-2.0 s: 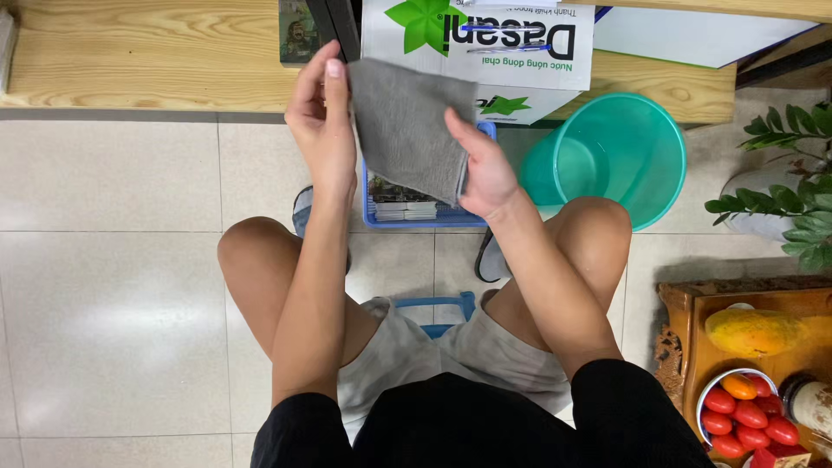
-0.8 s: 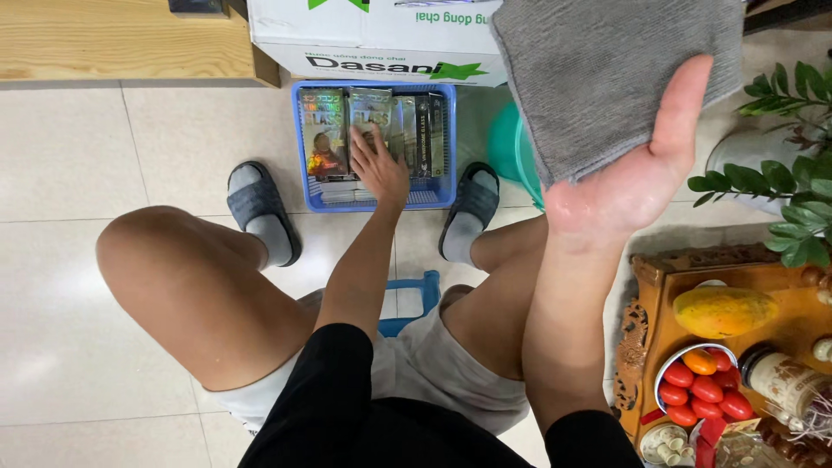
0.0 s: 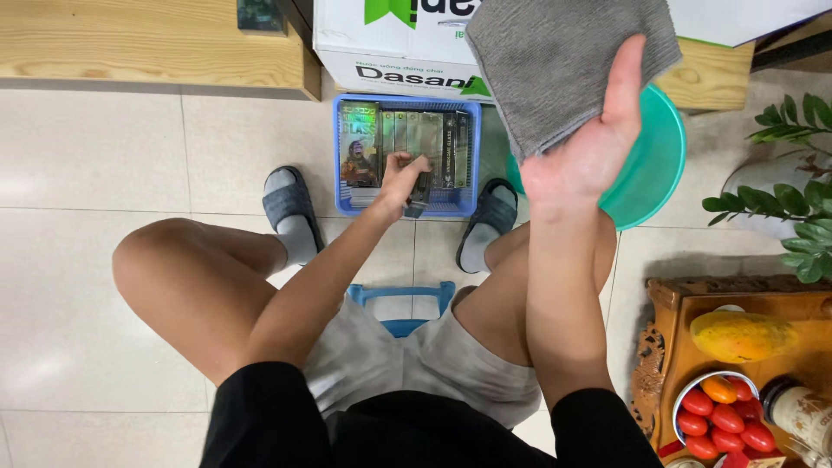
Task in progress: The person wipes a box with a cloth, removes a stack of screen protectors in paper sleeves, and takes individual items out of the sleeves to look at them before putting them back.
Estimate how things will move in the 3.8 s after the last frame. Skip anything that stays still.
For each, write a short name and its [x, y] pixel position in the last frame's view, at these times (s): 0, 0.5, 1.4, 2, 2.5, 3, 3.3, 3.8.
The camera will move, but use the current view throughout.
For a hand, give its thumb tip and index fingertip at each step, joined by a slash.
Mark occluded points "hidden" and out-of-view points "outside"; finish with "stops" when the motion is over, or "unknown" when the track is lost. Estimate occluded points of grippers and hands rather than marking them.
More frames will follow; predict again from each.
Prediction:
grey cloth: [566, 62] [381, 90] [488, 24] [411, 108] [424, 102] [487, 26] [419, 88] [332, 141]
shiny King Kong Glass box: [419, 192] [254, 73] [408, 158] [288, 40] [340, 90] [400, 138] [301, 59] [249, 71]
left hand: [426, 163]/[406, 159] [181, 62]/[295, 41] [402, 128]/[427, 104] [239, 28]/[258, 7] [351, 98]/[282, 8] [410, 155]/[372, 45] [243, 45]/[256, 1] [205, 30]/[292, 43]
right hand: [636, 51]/[601, 4] [383, 133]/[386, 70] [481, 66]/outside [417, 145]/[414, 107] [384, 134]/[376, 90] [522, 46]/[495, 2] [462, 97]/[427, 68] [317, 161]/[323, 105]

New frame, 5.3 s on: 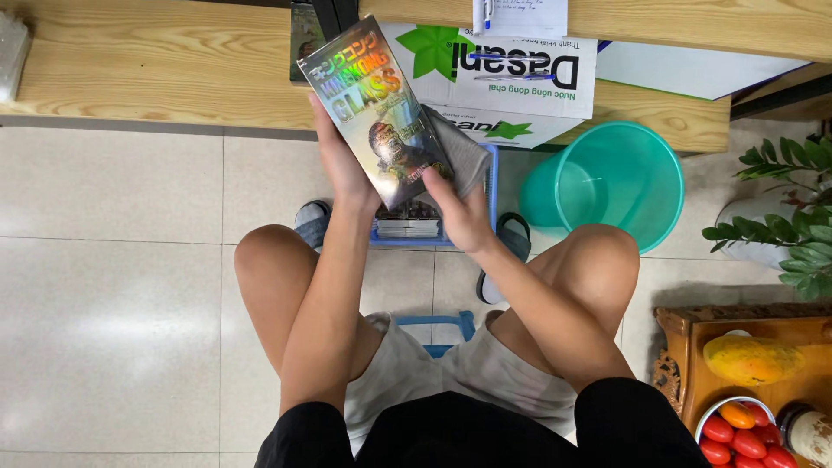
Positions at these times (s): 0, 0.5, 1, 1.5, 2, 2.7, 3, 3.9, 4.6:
grey cloth: [463, 153] [434, 157] [508, 96] [478, 145] [394, 206] [497, 142] [439, 153] [498, 130] [475, 160]
shiny King Kong Glass box: [374, 114] [390, 126] [457, 205] [382, 141] [340, 131] [357, 103] [392, 157] [418, 141] [369, 129]
left hand: [318, 83]/[362, 64] [378, 95]/[347, 69] [480, 162]/[462, 123] [340, 100]/[346, 115] [287, 96]/[307, 118] [375, 111]/[326, 75] [428, 148]/[430, 123] [438, 150]/[417, 125] [324, 108]/[328, 96]
right hand: [439, 165]/[435, 128] [406, 188]/[427, 123] [505, 106]/[512, 77] [496, 156]/[491, 122] [391, 222]/[382, 186] [517, 145]/[521, 139] [448, 215]/[434, 152] [519, 120]/[524, 122] [465, 163]/[474, 186]

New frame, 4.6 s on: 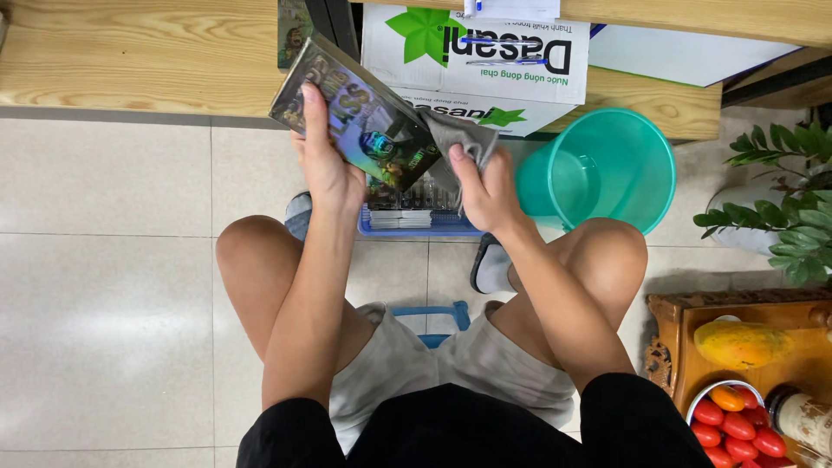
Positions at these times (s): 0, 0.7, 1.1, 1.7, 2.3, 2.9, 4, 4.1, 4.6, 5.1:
grey cloth: [465, 146] [485, 134] [480, 125] [589, 151] [615, 175] [573, 189] stops
shiny King Kong Glass box: [356, 114] [426, 149] [417, 132] [407, 125] [417, 129] [436, 146] [409, 137] [418, 141] [419, 144] [435, 147]
left hand: [309, 93]/[313, 81] [413, 97]/[401, 114] [407, 78]/[391, 95] [380, 86]/[377, 102] [394, 95]/[388, 96] [436, 110]/[423, 81] [429, 169]/[401, 95] [431, 167]/[417, 101] [439, 168]/[430, 107] [451, 171]/[436, 128]
right hand: [455, 149]/[464, 173] [534, 114]/[502, 105] [501, 117]/[499, 122] [633, 97]/[634, 112] [653, 129]/[665, 136] [563, 117]/[544, 113] [436, 137]/[438, 107] [435, 141]/[441, 111] [459, 146]/[460, 123] [476, 111]/[472, 106]

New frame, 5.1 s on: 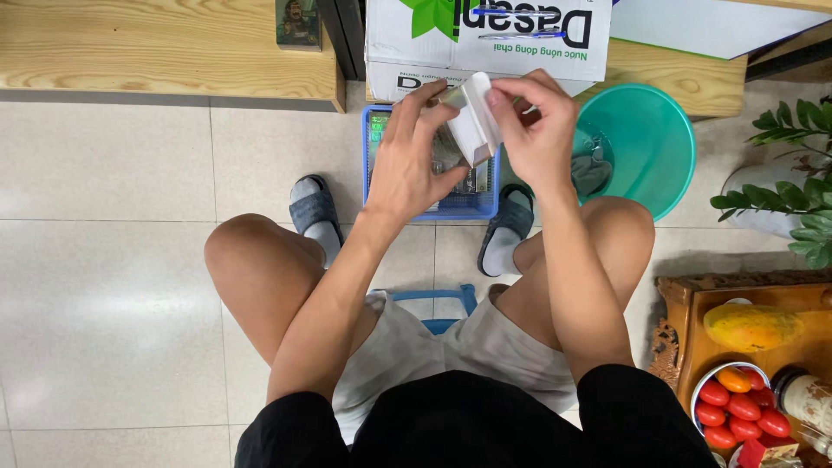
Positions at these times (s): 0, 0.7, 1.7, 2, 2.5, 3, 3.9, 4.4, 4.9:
shiny King Kong Glass box: [449, 127] [441, 126] [429, 137] [449, 113] [426, 68] [416, 68] [330, 86] [390, 87] [415, 166]
stack of screen protectors in white sleeves: [468, 130] [455, 114] [478, 131] [506, 109] [490, 122] [475, 135] [525, 56] [540, 62] [567, 81]
left hand: [465, 154]/[451, 107] [461, 153]/[444, 87] [462, 167]/[464, 104] [472, 166]/[453, 64] [484, 142]/[448, 84] [482, 146]/[456, 96] [257, 88]/[336, 46] [340, 83]/[383, 54] [423, 166]/[401, 166]
right hand: [493, 89]/[489, 83] [475, 115]/[471, 107] [443, 157]/[455, 93] [469, 116]/[488, 69] [487, 99]/[470, 77] [490, 89]/[454, 84] [579, 75]/[552, 67] [601, 73]/[572, 66] [624, 77]/[594, 69]

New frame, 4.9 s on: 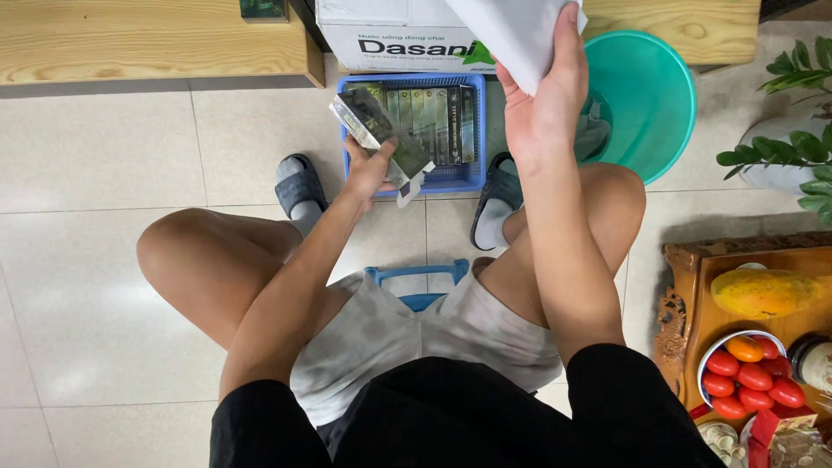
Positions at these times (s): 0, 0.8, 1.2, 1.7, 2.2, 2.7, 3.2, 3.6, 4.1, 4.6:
shiny King Kong Glass box: [383, 138] [407, 133] [408, 125] [400, 121] [393, 154] stops
stack of screen protectors in white sleeves: [517, 29] [487, 29] [481, 24] [470, 20] [419, 75] [420, 71] [402, 44] [387, 29] [335, 83] [351, 63]
left hand: [391, 137]/[372, 139] [401, 144]/[389, 138] [427, 155]/[424, 126] [426, 144]/[417, 110] [321, 55]/[359, 38] [369, 72]/[396, 78] [359, 79]/[389, 70] [319, 68]/[343, 64] [292, 25]/[326, 39] [332, 50]/[342, 50]
right hand: [574, 17]/[550, 13] [560, 25]/[541, 17] [552, 19]/[537, 15] [541, 14]/[530, 10] [469, 30]/outside [410, 133]/outside [393, 92]/outside [395, 58]/[395, 47] [341, 130]/[350, 117] [361, 117]/[365, 120]

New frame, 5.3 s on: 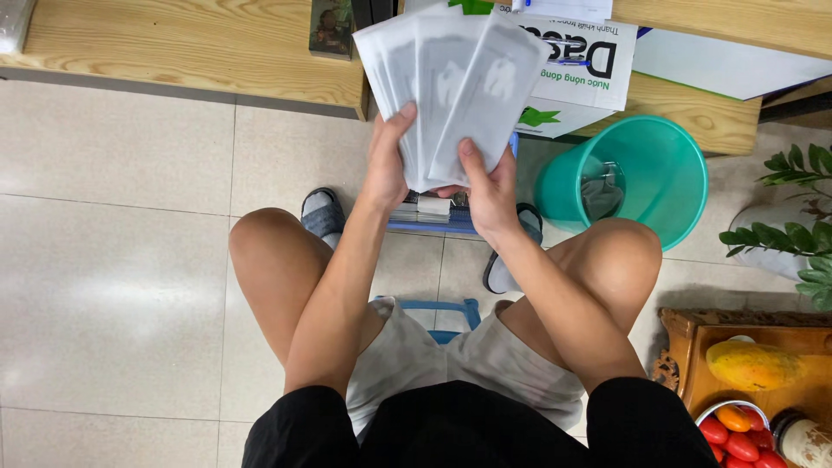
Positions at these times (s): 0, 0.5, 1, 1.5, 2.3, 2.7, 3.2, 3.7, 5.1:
stack of screen protectors in white sleeves: [445, 94] [451, 91] [448, 84] [447, 79] [451, 76] [458, 77] [453, 94] [408, 106] [386, 111]
left hand: [427, 94]/[419, 88] [403, 77]/[416, 76] [395, 79]/[406, 81] [392, 91]/[396, 71] [374, 90]/[396, 66] [427, 97]/[425, 73] [447, 103]/[412, 80] [428, 103]/[389, 72] [425, 112]/[343, 95]
right hand: [466, 139]/[467, 138] [476, 134]/[477, 139] [480, 134]/[477, 133] [488, 132]/[487, 124] [504, 127]/[501, 116] [503, 126]/[503, 113] [455, 140]/[479, 114] [473, 140]/[463, 102] [410, 162]/[410, 147]

